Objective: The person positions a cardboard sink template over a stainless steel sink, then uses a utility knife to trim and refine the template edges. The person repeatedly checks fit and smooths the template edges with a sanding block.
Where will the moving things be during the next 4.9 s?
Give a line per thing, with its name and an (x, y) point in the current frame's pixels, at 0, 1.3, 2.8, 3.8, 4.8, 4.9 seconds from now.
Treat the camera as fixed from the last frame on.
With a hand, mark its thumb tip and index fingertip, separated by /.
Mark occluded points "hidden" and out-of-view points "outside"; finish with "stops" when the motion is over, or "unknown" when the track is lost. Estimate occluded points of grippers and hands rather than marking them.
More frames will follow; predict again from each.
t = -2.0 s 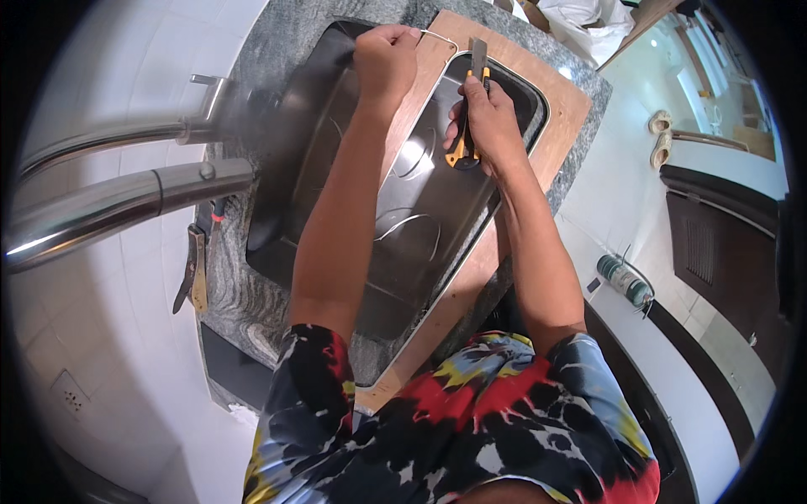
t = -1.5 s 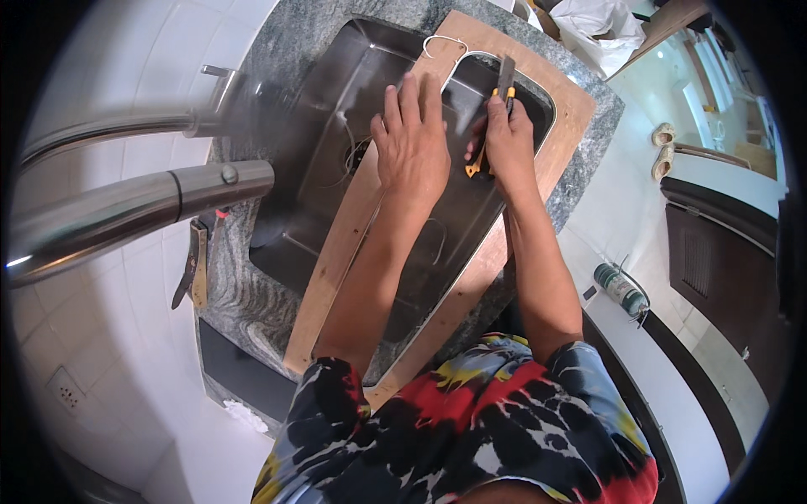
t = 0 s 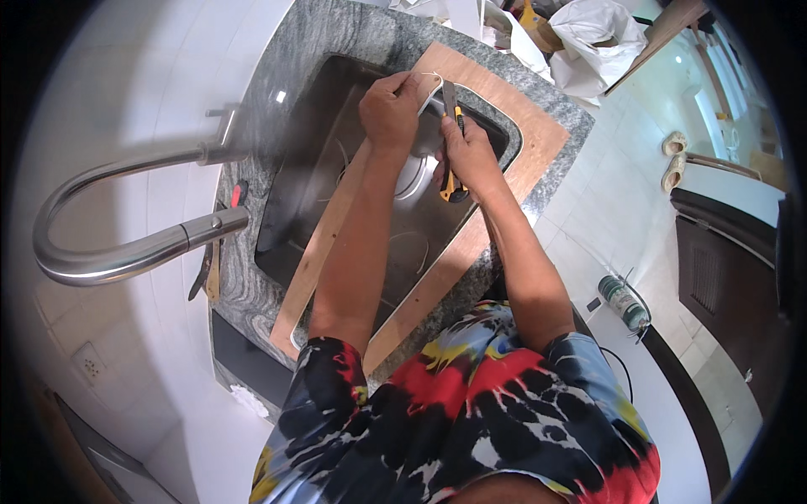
thin white edging strip: (429, 76) (428, 83) (418, 89) stops
left hand: (417, 78)/(408, 76) (403, 81)/(399, 83) (396, 92)/(393, 95) stops
right hand: (443, 120)/(440, 133) (455, 107)/(457, 125) (446, 109)/(454, 131) (447, 119)/(460, 142) (442, 111)/(450, 134) (453, 111)/(456, 129)

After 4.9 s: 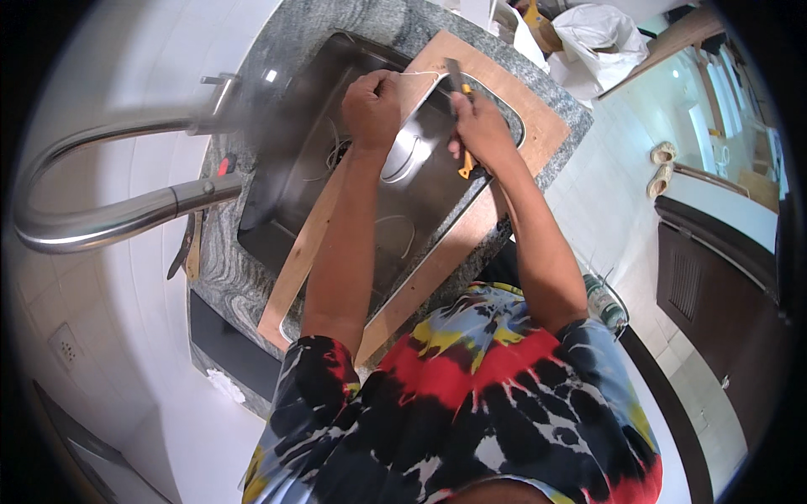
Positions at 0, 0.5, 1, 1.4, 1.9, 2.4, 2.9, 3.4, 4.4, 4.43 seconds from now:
wooden frame template: (451, 252) (451, 252) (451, 252) (451, 252) (451, 252) (451, 252) (451, 252) (464, 258) (449, 271) (449, 269)
yellow and black utility knife: (464, 120) (468, 128) (464, 132) (452, 137) (445, 129) (459, 133) (460, 126) (471, 136) (462, 140) (462, 138)
thin white edging strip: (419, 73) (413, 84) (408, 90) (397, 98) (393, 98) (414, 93) (419, 67) (454, 85) (435, 90) (435, 88)
left hand: (394, 74)/(391, 76) (388, 92)/(382, 91) (383, 98)/(381, 99) (375, 108)/(369, 109) (370, 105)/(367, 108) (386, 101)/(384, 100) (403, 73)/(389, 58) (447, 87)/(442, 84) (426, 99)/(411, 108) (426, 98)/(410, 108)
right hand: (454, 97)/(455, 115) (449, 100)/(461, 119) (441, 108)/(452, 128) (427, 109)/(445, 130) (419, 105)/(434, 130) (450, 105)/(451, 128) (453, 103)/(455, 118) (468, 108)/(469, 125) (451, 111)/(457, 131) (450, 110)/(457, 130)

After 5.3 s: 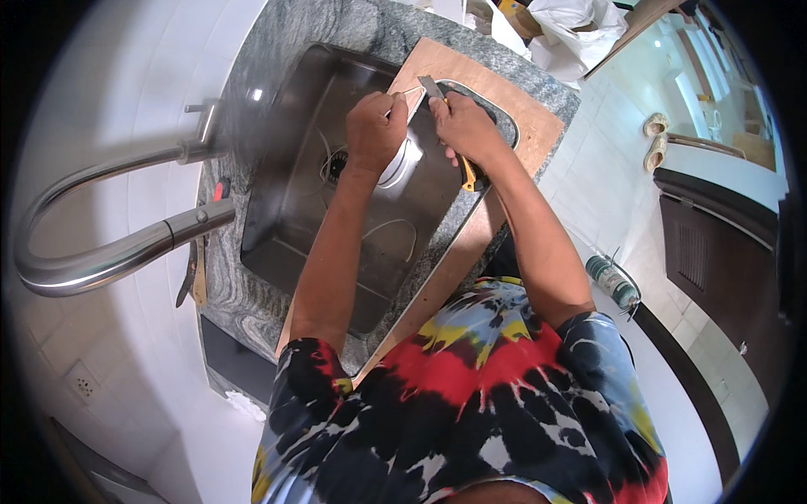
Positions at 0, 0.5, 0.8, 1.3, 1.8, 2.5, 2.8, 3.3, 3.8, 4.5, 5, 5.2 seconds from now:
yellow and black utility knife: (451, 132) (445, 126) (452, 132) (446, 137) (440, 134) (442, 141) (444, 139) (431, 151) (469, 208) (434, 283) (467, 210) (417, 196)
thin white edging strip: (411, 89) (408, 85) (402, 87) (403, 92) (397, 94) (399, 95) (395, 97) (368, 79) (345, 193) (402, 309) (422, 223) hidden
left hand: (402, 97)/(392, 114) (392, 89)/(383, 101) (390, 94)/(379, 104) (387, 97)/(378, 115) (380, 98)/(375, 119) (377, 98)/(371, 119) (372, 96)/(365, 120) (355, 92)/(364, 110) (324, 199)/(316, 188) (398, 313)/(401, 304) (401, 289)/(391, 281) (426, 285)/(412, 279)
right hand: (430, 99)/(438, 121) (432, 93)/(438, 112) (437, 100)/(443, 119) (427, 106)/(438, 127) (420, 104)/(428, 124) (418, 111)/(430, 131) (424, 111)/(436, 131) (413, 119)/(424, 137) (440, 189)/(451, 193) (417, 292)/(425, 281) (445, 221)/(458, 209) (406, 209)/(420, 190)

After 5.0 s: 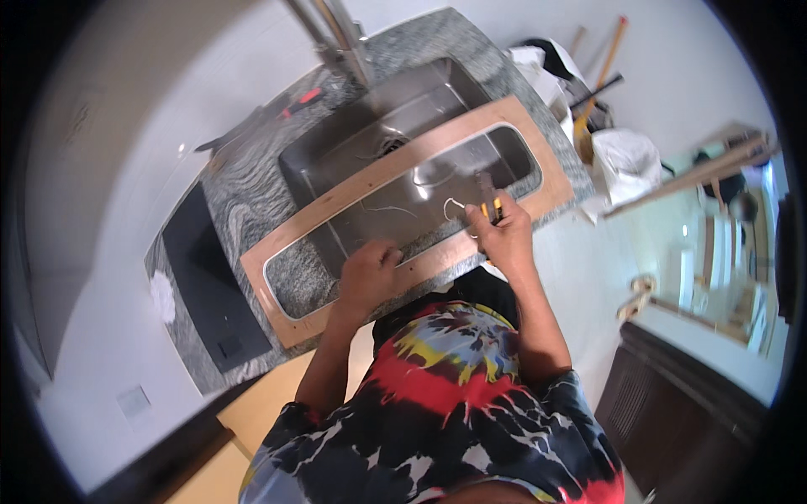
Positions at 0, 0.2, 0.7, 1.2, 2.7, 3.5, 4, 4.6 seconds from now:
wooden frame template: (429, 262) (430, 261) (403, 283) (406, 291) (462, 240) (470, 248) (449, 256) (442, 256)
yellow and black utility knife: (490, 209) (461, 182) (270, 204) (257, 206) stops
metal hand plane: (237, 136) (237, 136) (237, 136) (232, 155) (592, 283) (614, 275) (628, 175) (561, 105)
left hand: (395, 256)/(391, 246) (417, 266)/(408, 255) (444, 291)/(438, 261) (401, 334)/(397, 302) (515, 151)/(516, 122) (501, 147)/(519, 136) (530, 169)/(509, 140) (574, 180)/(545, 158)
right hand: (469, 212)/(481, 211) (446, 190)/(462, 184) (274, 211)/(262, 201) (249, 142)/(256, 123) (597, 294)/(578, 285) (615, 286)/(602, 278) (629, 192)/(617, 189) (568, 126)/(560, 104)

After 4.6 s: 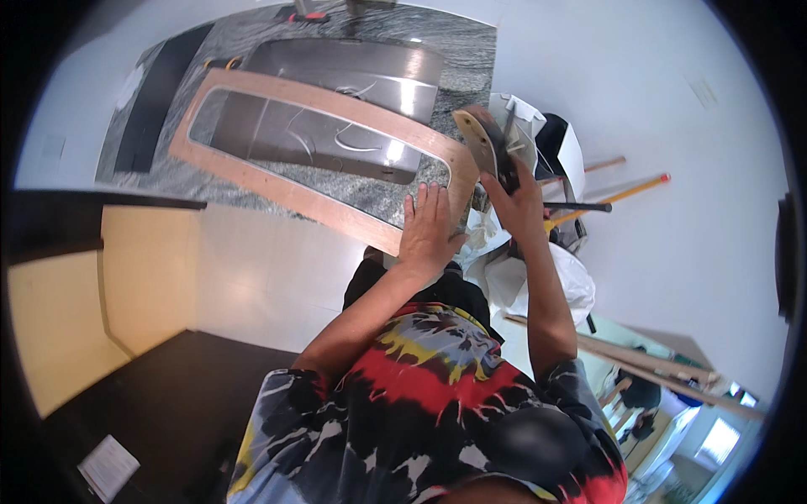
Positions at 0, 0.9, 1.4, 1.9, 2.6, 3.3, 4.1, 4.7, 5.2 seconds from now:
wooden frame template: (290, 195) (310, 193) (297, 198) (309, 201) (304, 203) (315, 203) stops
metal hand plane: (487, 149) (355, 110) (390, 133) (332, 112) (374, 125) (393, 131) (376, 118) (413, 137) (441, 151)
left hand: (461, 235)/(445, 192) (473, 198)/(418, 170) (467, 197)/(411, 171) (467, 193)/(412, 167) (464, 193)/(409, 168) stops
right hand: (484, 176)/(502, 158) (371, 120)/(363, 85) (407, 145)/(397, 106) (349, 119)/(339, 86) (393, 135)/(382, 99) (411, 142)/(398, 106) (384, 127)/(374, 92) (422, 148)/(415, 111) (450, 165)/(444, 127)

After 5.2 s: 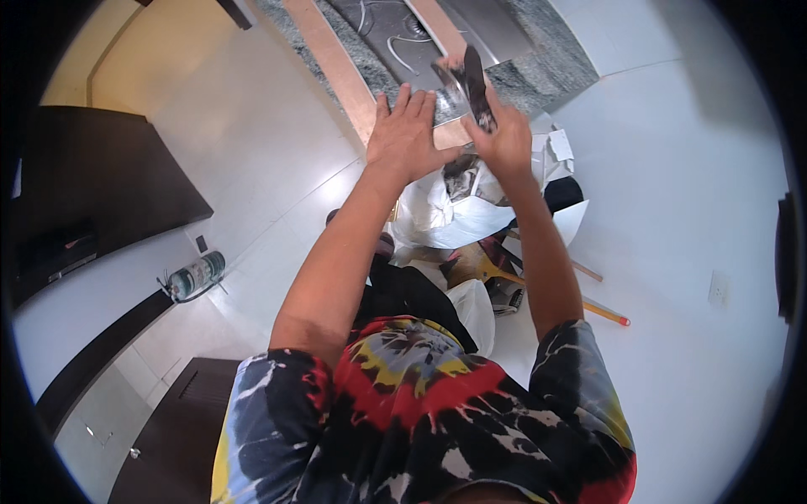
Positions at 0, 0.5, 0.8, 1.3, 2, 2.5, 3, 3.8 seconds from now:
wooden frame template: (325, 50) (327, 35) (335, 34) (327, 22) (318, 36) (330, 29) (331, 39) (344, 30)
metal hand plane: (469, 91) (496, 257) (556, 199) (555, 167) (446, 36) (482, 107) (450, 28) (527, 220)
left hand: (457, 149)/(425, 91) (453, 157)/(441, 85) (471, 135)/(463, 73) (469, 142)/(465, 103) (466, 143)/(440, 108) (467, 143)/(442, 112) (462, 149)/(444, 115) (466, 137)/(446, 83)
right hand: (464, 124)/(487, 91) (515, 267)/(492, 245) (572, 219)/(539, 181) (576, 175)/(546, 145) (447, 63)/(470, 38) (476, 135)/(501, 104) (450, 57)/(472, 34) (534, 225)/(519, 208)

